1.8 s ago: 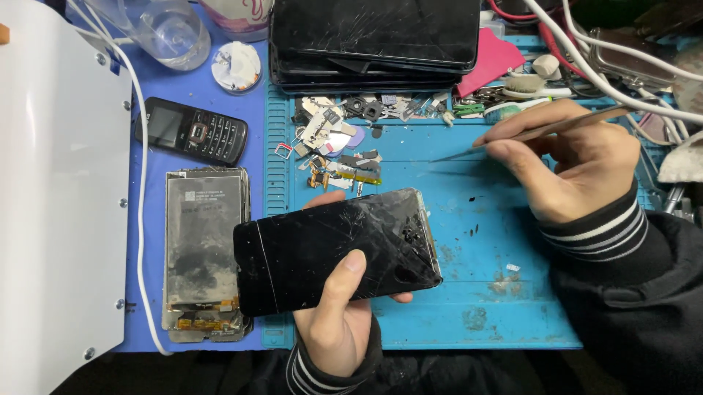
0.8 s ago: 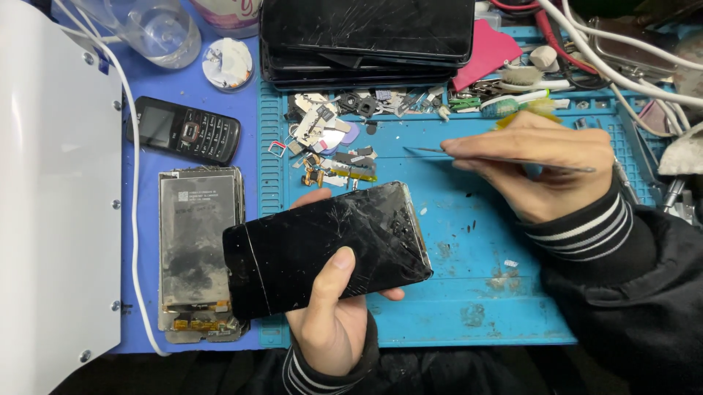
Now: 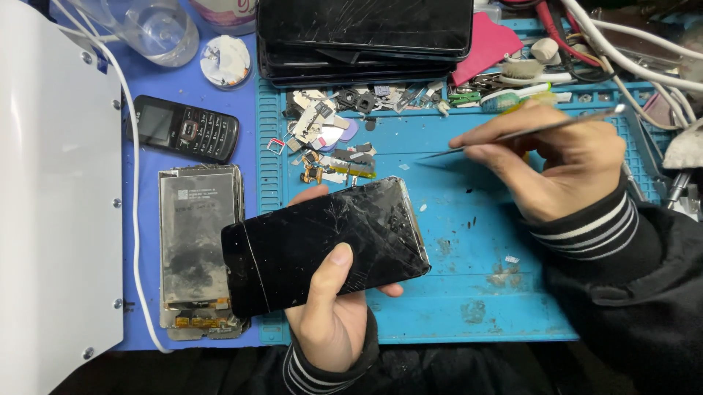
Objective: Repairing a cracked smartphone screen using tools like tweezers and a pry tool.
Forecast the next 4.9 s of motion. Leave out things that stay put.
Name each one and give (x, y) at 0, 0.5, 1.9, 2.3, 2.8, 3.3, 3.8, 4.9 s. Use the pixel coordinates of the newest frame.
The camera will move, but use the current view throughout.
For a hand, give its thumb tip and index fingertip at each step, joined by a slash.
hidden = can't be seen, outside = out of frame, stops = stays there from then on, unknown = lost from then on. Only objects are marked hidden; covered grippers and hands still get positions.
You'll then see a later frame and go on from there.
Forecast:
cracked black smartphone: (325, 247) (325, 247) (336, 255) (313, 255) (317, 247) (310, 240) (307, 244) (332, 250)
metal scalpel: (523, 133) (519, 124) (530, 134) (491, 193) (515, 134) (496, 170) (495, 171) (510, 165)
left hand: (341, 256)/(321, 186) (341, 256)/(322, 187) (371, 265)/(353, 200) (348, 260)/(328, 199) (350, 254)/(354, 223) (347, 248)/(336, 213) (351, 250)/(351, 222) (372, 261)/(375, 242)
right hand: (470, 149)/(474, 140) (476, 149)/(482, 134) (517, 141)/(532, 113) (448, 194)/(450, 180) (525, 129)/(519, 111) (509, 153)/(499, 155) (500, 162)/(497, 151) (515, 151)/(508, 141)

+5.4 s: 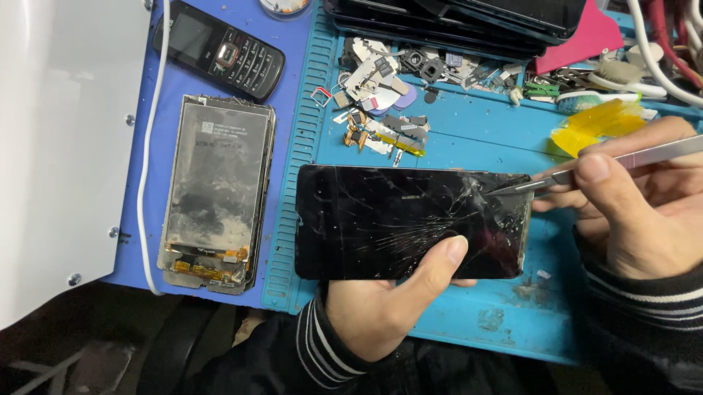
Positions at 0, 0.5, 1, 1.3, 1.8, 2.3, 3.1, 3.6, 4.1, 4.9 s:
cracked black smartphone: (412, 224) (410, 221) (403, 215) (405, 214) (408, 226) (406, 225) (406, 223) (402, 227) (418, 236) (419, 244)
metal scalpel: (602, 167) (601, 173) (612, 170) (608, 173) (614, 168) (597, 190) (626, 167) (643, 145) (608, 187) (609, 172)
left hand: (457, 257)/(456, 221) (454, 250)/(457, 219) (449, 242)/(449, 206) (445, 241)/(393, 140) (461, 251)/(416, 165) (465, 253)/(404, 161) (448, 257)/(408, 157) (435, 258)/(417, 166) (450, 270)/(453, 195) (471, 273)/(447, 178)
right hand: (593, 160)/(607, 147) (583, 170)/(603, 163) (625, 162)/(632, 141) (586, 169)/(612, 159) (603, 157)/(639, 157) (556, 179)/(596, 190) (615, 159)/(640, 154) (657, 138)/(661, 124) (610, 171)/(628, 163) (582, 163)/(615, 159)

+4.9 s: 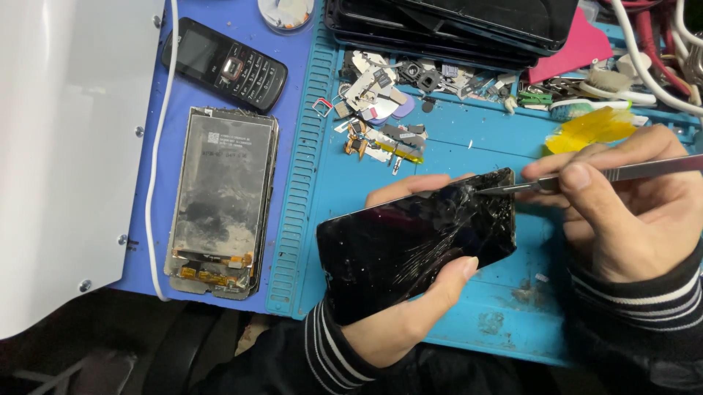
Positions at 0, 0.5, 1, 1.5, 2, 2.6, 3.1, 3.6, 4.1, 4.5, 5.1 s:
cracked black smartphone: (417, 244) (424, 235) (414, 226) (354, 220) (365, 216) (372, 220) (377, 226) (381, 222) (380, 232) (415, 245) (411, 235)
metal scalpel: (598, 177) (596, 169) (593, 183) (616, 173) (607, 202) (626, 167) (570, 251) (525, 272) (698, 227) (683, 219) (624, 175)
left hand: (467, 271)/(443, 181) (463, 261)/(434, 179) (460, 260)/(476, 229) (385, 232)/(338, 160) (399, 227)/(348, 156) (411, 235)/(371, 157) (416, 237)/(372, 159) (423, 236)/(375, 152) (420, 240)/(370, 159) (463, 262)/(417, 173) (446, 256)/(425, 173)
right hand: (572, 168)/(602, 165) (569, 172)/(573, 170) (561, 181)/(589, 178) (586, 156)/(617, 148) (528, 188)/(554, 185) (609, 144)/(625, 143) (505, 218)/(514, 203) (507, 224)/(485, 198) (560, 200)/(541, 168) (573, 185)/(593, 172) (601, 174)/(614, 160)

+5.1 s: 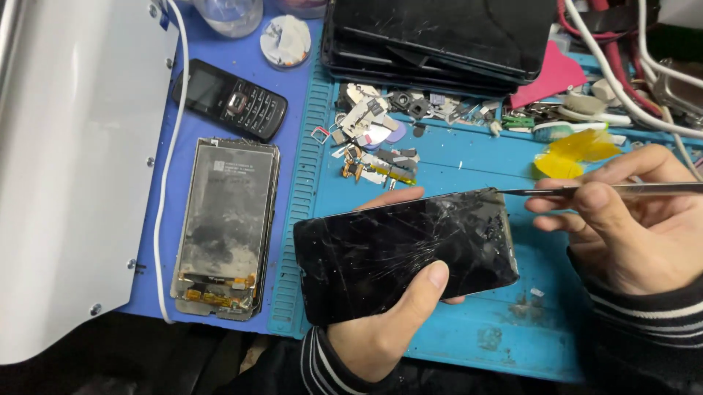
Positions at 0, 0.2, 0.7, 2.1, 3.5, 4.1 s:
cracked black smartphone: (405, 255) (412, 256) (416, 266) (415, 262) (345, 252) (352, 254)
metal scalpel: (610, 191) (585, 205) (582, 212) (579, 208) (586, 211) (593, 207)
left hand: (439, 274)/(417, 195) (439, 280)/(428, 198) (455, 289)/(428, 203) (451, 293)/(425, 204) (385, 259)/(334, 188) (395, 260)/(346, 189)
right hand: (588, 191)/(600, 177) (571, 201)/(591, 193) (563, 211)/(590, 200) (546, 213)/(564, 204) (517, 204)/(533, 205) (527, 205)/(522, 194)

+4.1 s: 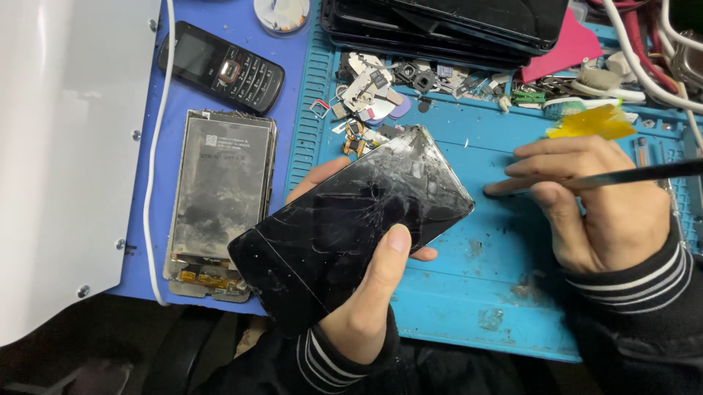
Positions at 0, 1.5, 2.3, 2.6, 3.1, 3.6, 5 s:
cracked black smartphone: (350, 229) (412, 239) (407, 235) (406, 233) (406, 235) (398, 232) (371, 213)
metal scalpel: (602, 180) (590, 169) (594, 161) (591, 170) (591, 170) (601, 161) (586, 171)
left hand: (396, 236)/(344, 161) (454, 266)/(420, 174) (449, 262)/(411, 171) (448, 261)/(410, 172) (448, 262)/(414, 172) (444, 259)/(402, 170) (404, 228)/(359, 149)
right hand: (533, 179)/(528, 167) (572, 169)/(586, 163) (586, 166)/(596, 153) (569, 179)/(587, 167) (578, 173)/(596, 163) (598, 161)/(603, 153) (570, 173)/(563, 181)

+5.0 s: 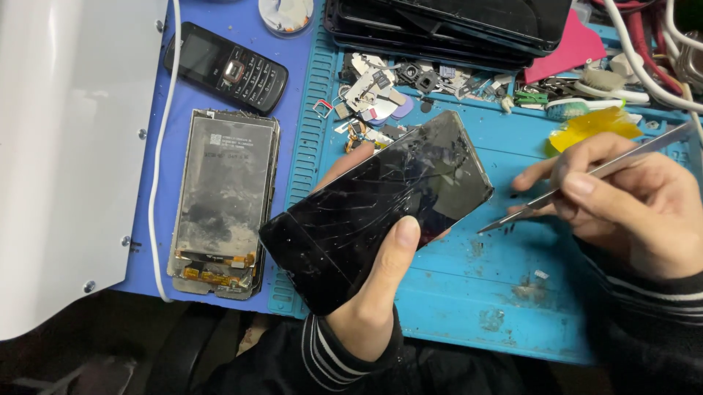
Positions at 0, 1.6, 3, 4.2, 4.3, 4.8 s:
cracked black smartphone: (376, 213) hidden (357, 193) (403, 214) (405, 214) (416, 225)
metal scalpel: (588, 177) (572, 154) (617, 156) (594, 155) (586, 162) (577, 169)
right hand: (572, 178)/(565, 186) (507, 156)/(499, 135) (558, 163)/(578, 156) (592, 156)/(587, 136) (574, 165)/(590, 147) (556, 175)/(578, 166)

